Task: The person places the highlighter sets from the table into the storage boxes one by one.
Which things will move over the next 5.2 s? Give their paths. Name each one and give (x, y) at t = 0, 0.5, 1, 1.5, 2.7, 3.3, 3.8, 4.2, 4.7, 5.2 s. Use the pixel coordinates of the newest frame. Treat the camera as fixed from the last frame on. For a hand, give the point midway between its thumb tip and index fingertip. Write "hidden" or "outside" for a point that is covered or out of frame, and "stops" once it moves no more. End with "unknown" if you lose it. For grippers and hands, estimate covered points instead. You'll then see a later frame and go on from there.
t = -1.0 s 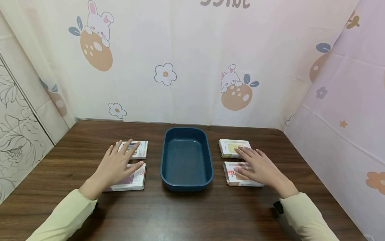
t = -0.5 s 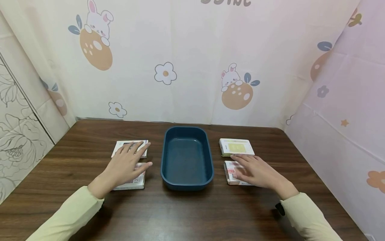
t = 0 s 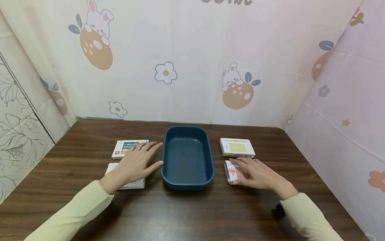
white highlighter box with orange label: (245, 172) (245, 172) (245, 172) (245, 170) (232, 150) (214, 145) (202, 142) (195, 139) (191, 138) (188, 143)
right hand: (239, 171) (238, 174) (238, 174) (238, 173) (225, 152) (208, 148) (195, 143) (188, 140) (183, 140) (181, 144)

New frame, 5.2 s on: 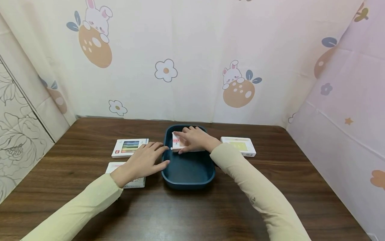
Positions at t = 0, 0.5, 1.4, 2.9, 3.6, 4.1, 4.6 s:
right hand: (181, 143) (181, 144) (181, 146) (208, 137) (230, 142) (235, 146) (237, 146)

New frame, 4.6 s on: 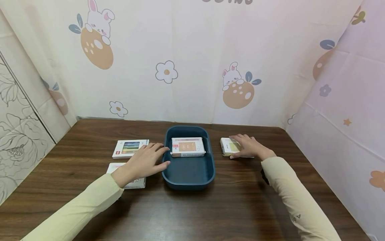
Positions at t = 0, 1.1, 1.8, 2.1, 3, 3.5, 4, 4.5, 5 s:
white highlighter box with yellow label: (238, 147) (237, 140) (225, 137) (217, 139) (194, 140) (189, 139) stops
right hand: (237, 147) (235, 141) (223, 138) (215, 139) (191, 141) (186, 140) (185, 143) (185, 142) (190, 138)

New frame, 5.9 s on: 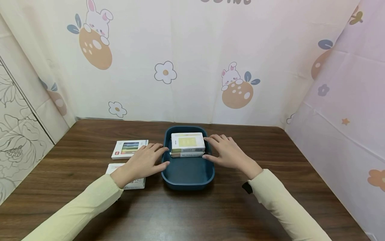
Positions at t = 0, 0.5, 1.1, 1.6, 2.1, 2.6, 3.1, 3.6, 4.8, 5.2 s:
white highlighter box with purple label: (125, 176) (125, 176) (125, 176) (125, 176) (125, 176) (125, 176) (125, 176) (125, 176) (127, 174) (130, 166)
right hand: (210, 148) (213, 155) (212, 158) stops

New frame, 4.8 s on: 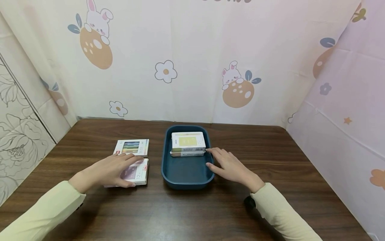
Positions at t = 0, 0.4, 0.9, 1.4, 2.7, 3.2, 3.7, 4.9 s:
white highlighter box with purple label: (127, 173) (130, 165) (139, 158) (152, 156) (186, 156) (187, 162) (187, 165) (188, 166)
left hand: (145, 172) (147, 165) (155, 159) (169, 156) (202, 157) (203, 163) (203, 165) (205, 167)

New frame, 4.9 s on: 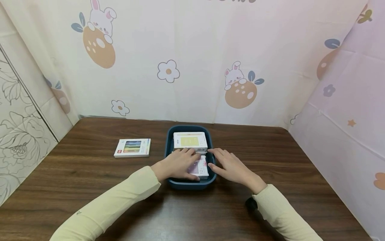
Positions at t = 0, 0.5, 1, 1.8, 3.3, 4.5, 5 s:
left hand: (207, 168) (206, 164) (199, 156) (174, 143) (146, 148) (146, 147) (149, 145)

